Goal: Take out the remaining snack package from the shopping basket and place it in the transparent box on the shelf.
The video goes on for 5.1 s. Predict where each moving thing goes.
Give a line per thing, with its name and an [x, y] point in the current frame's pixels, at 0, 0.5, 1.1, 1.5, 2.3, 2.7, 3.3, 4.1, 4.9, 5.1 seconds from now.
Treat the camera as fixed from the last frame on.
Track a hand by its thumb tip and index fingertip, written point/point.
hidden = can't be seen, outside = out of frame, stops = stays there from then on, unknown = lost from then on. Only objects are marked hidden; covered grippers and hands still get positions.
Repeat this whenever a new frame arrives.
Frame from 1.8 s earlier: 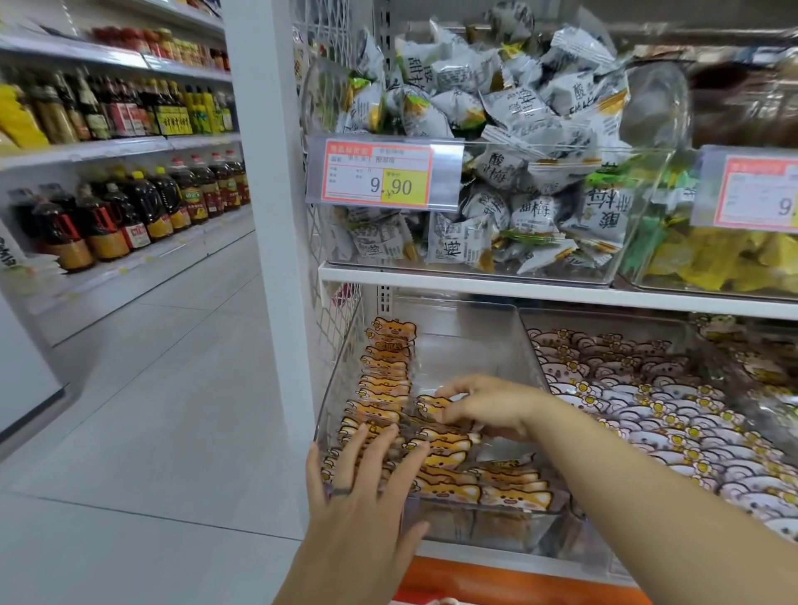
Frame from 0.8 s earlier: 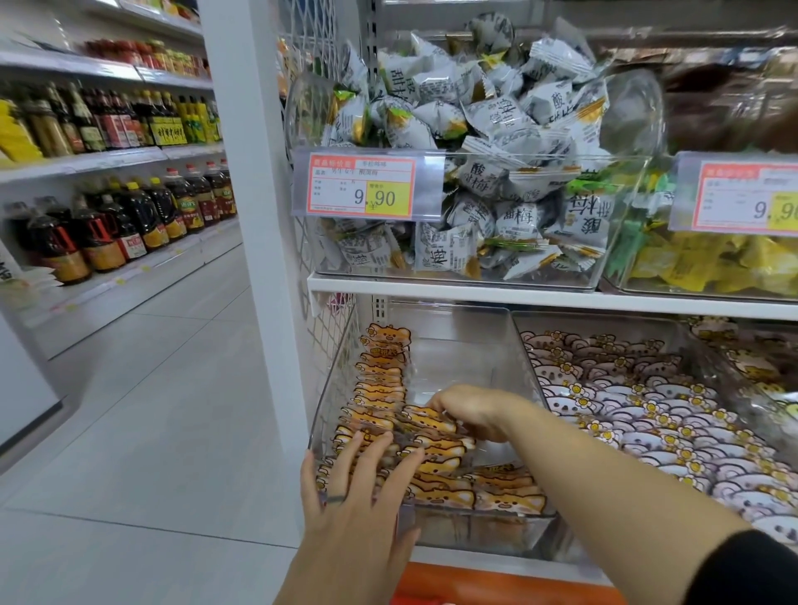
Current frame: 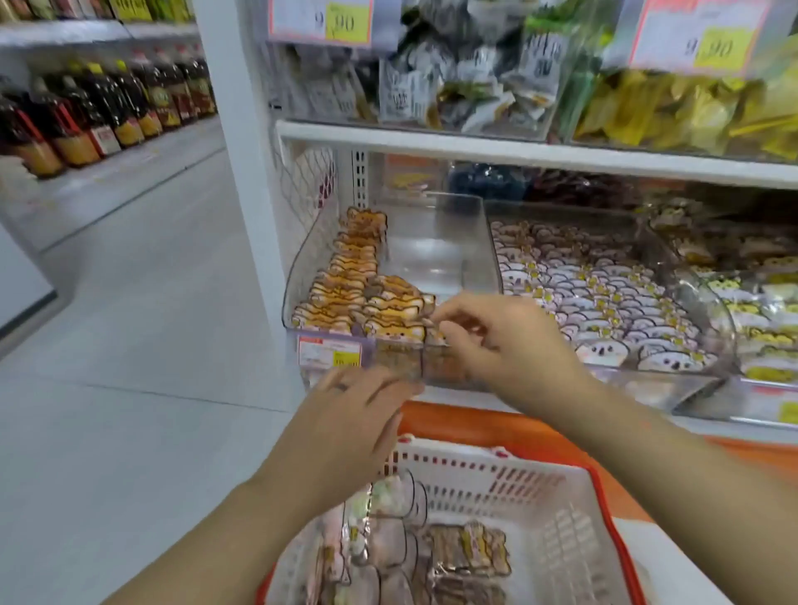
bunch of orange fox candy packets: [464, 589] [464, 589] outside outside [578, 568] [571, 532] [566, 572] [444, 253] [440, 279] [435, 284]
left hand: [399, 413]/[420, 386] outside/[404, 566] outside/[398, 572] outside/[435, 571] [503, 555]/[488, 519] [501, 502]/[492, 461] [474, 555]/[492, 458] [444, 331]/[448, 316] [420, 313]/[417, 332] [407, 304]/[422, 309]
right hand: [442, 330]/[431, 328] outside outside outside [511, 511]/[530, 510] [538, 502]/[523, 476] [507, 550]/[471, 463] [450, 286]/[430, 258] [466, 304]/[453, 301] [469, 312]/[455, 306]

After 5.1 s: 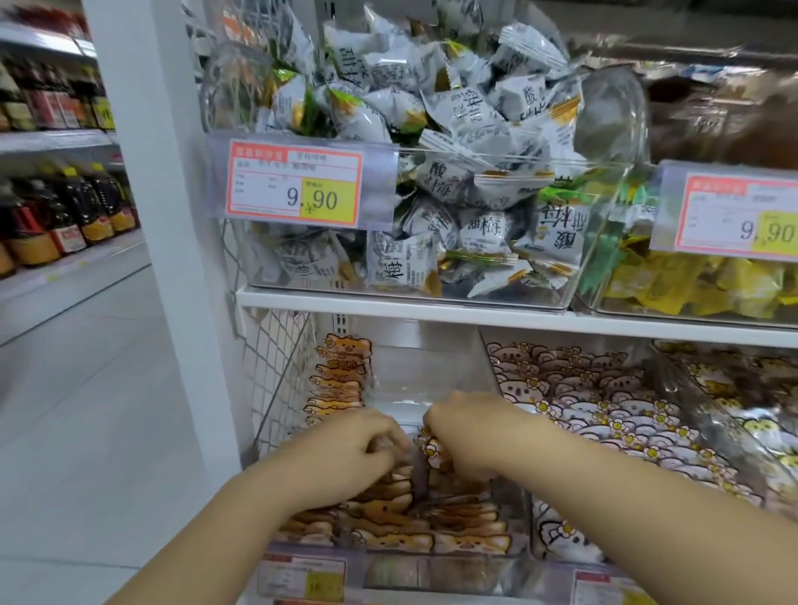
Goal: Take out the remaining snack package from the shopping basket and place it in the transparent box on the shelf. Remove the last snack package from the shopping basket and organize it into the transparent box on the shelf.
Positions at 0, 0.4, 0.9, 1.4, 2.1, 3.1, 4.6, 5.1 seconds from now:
left hand: [395, 452]/[414, 455] [354, 428]/[387, 419] [386, 425]/[373, 431] [347, 464]/[390, 436] [368, 468]/[382, 455] [387, 462]/[367, 444] [370, 446]/[368, 441] [361, 448]/[378, 420]
right hand: [470, 454]/[451, 441] [455, 480]/[417, 452] [462, 477]/[457, 455] [454, 493]/[452, 453] [454, 472]/[439, 457] [457, 475]/[456, 448] [470, 467]/[488, 460] [468, 467]/[486, 467]

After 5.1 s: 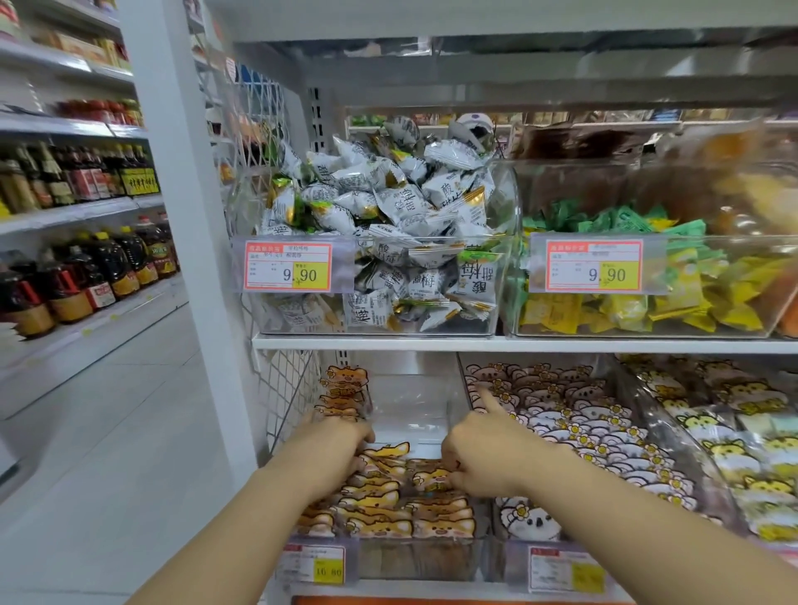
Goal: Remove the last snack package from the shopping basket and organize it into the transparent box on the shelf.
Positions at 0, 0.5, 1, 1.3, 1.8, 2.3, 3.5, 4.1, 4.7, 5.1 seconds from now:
bunch of orange fox candy packets: hidden outside outside outside outside outside outside outside [392, 445] [395, 421]
left hand: [360, 460]/[374, 436] outside outside outside outside outside outside outside/[420, 585] [344, 505]/[316, 426] [330, 543]/[337, 498]
right hand: [449, 470]/[465, 471] outside outside outside outside outside outside outside [424, 462]/[385, 435] [399, 437]/[396, 415]

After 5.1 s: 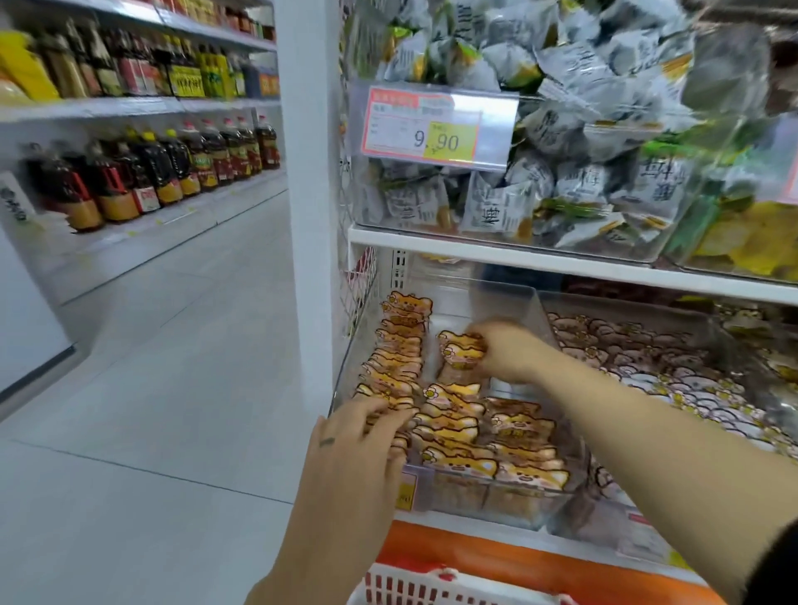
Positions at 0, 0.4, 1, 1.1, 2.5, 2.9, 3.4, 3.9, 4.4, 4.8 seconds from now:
bunch of orange fox candy packets: [461, 355] [456, 363] [451, 366] [451, 366] [457, 373] stops
orange fox candy packet: outside outside outside outside outside outside outside [610, 445] [463, 348] [449, 356]
left hand: [395, 462]/[404, 420] [402, 446]/[406, 409] [404, 474]/[405, 433] [405, 477]/[405, 439] outside outside outside [406, 495]/[420, 445] [446, 503]/[412, 416] [418, 505]/[403, 457]
right hand: [464, 373]/[460, 350] [448, 380]/[452, 355] [457, 385]/[447, 358] [454, 386]/[449, 361] outside outside outside [629, 415]/[626, 426] [472, 349]/[454, 336] [452, 364]/[438, 358]

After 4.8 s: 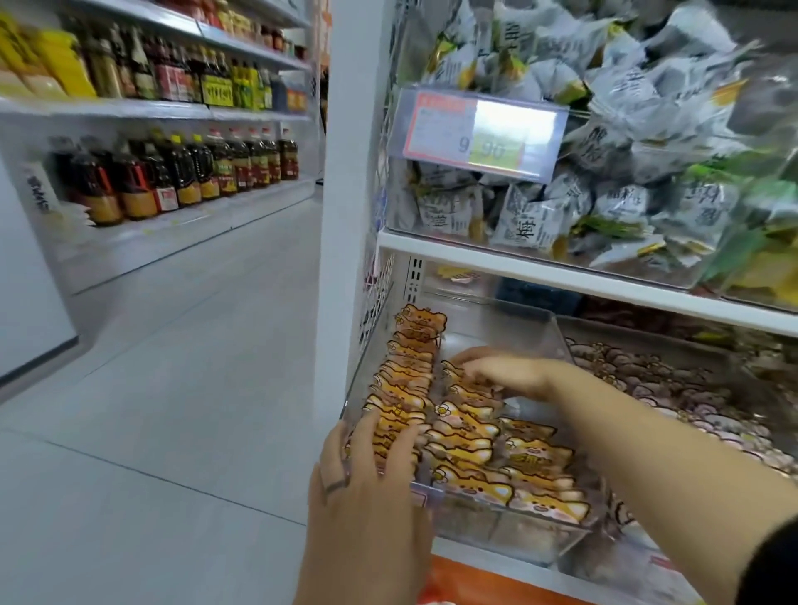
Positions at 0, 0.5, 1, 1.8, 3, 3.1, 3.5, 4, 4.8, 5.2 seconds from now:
left hand: [427, 530]/[413, 476] [437, 481]/[424, 401] [429, 539]/[444, 475] outside outside outside outside outside outside outside
right hand: [467, 383]/[452, 376] [470, 378]/[456, 357] [521, 541]/[494, 520] outside outside outside outside outside outside outside

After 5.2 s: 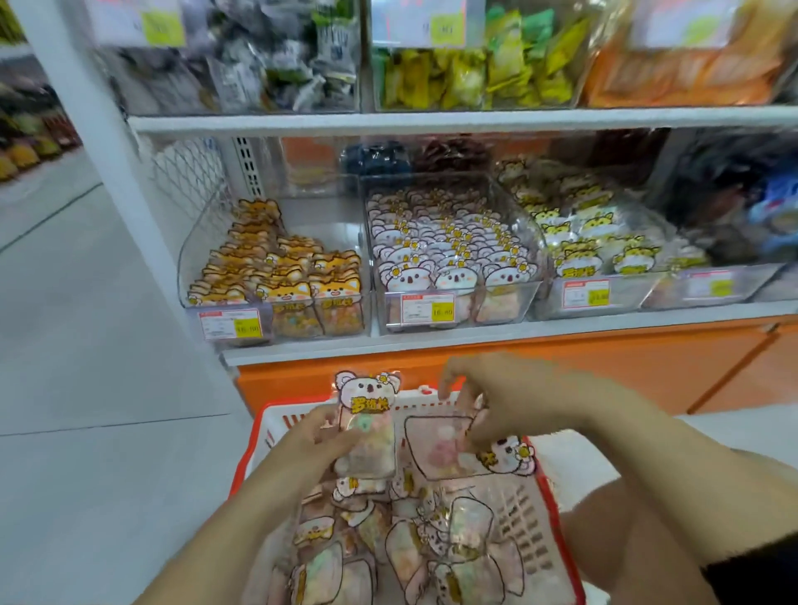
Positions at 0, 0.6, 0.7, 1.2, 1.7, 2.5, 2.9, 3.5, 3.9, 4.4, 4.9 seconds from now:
white koala candy packet: [367, 422] [356, 352] [365, 332] [442, 208] [421, 186] [417, 196] [412, 198] [422, 208] [408, 216] [411, 217] [407, 208]
white koala candy packet: [464, 448] [397, 389] [408, 365] [473, 214] [441, 201] [407, 228] [403, 231] [405, 252] [409, 260] [407, 253] [401, 232]
left hand: [368, 430]/[356, 416] [385, 404]/[378, 375] [399, 381]/[387, 357] [407, 270]/[392, 225] [388, 314]/[392, 299] [397, 223]/[392, 188] [386, 233]/[395, 204] [349, 275]/[383, 254] [345, 289]/[384, 269] [343, 281]/[385, 254] [385, 237]/[380, 207]
right hand: [462, 453]/[438, 402] [404, 385]/[437, 303] [404, 399]/[409, 356] [453, 252]/[452, 227] [425, 229]/[428, 200] [405, 254]/[418, 223] [425, 202]/[415, 212] [440, 197]/[423, 191] [428, 205]/[416, 203] [429, 203]/[412, 201] [421, 213]/[412, 219]

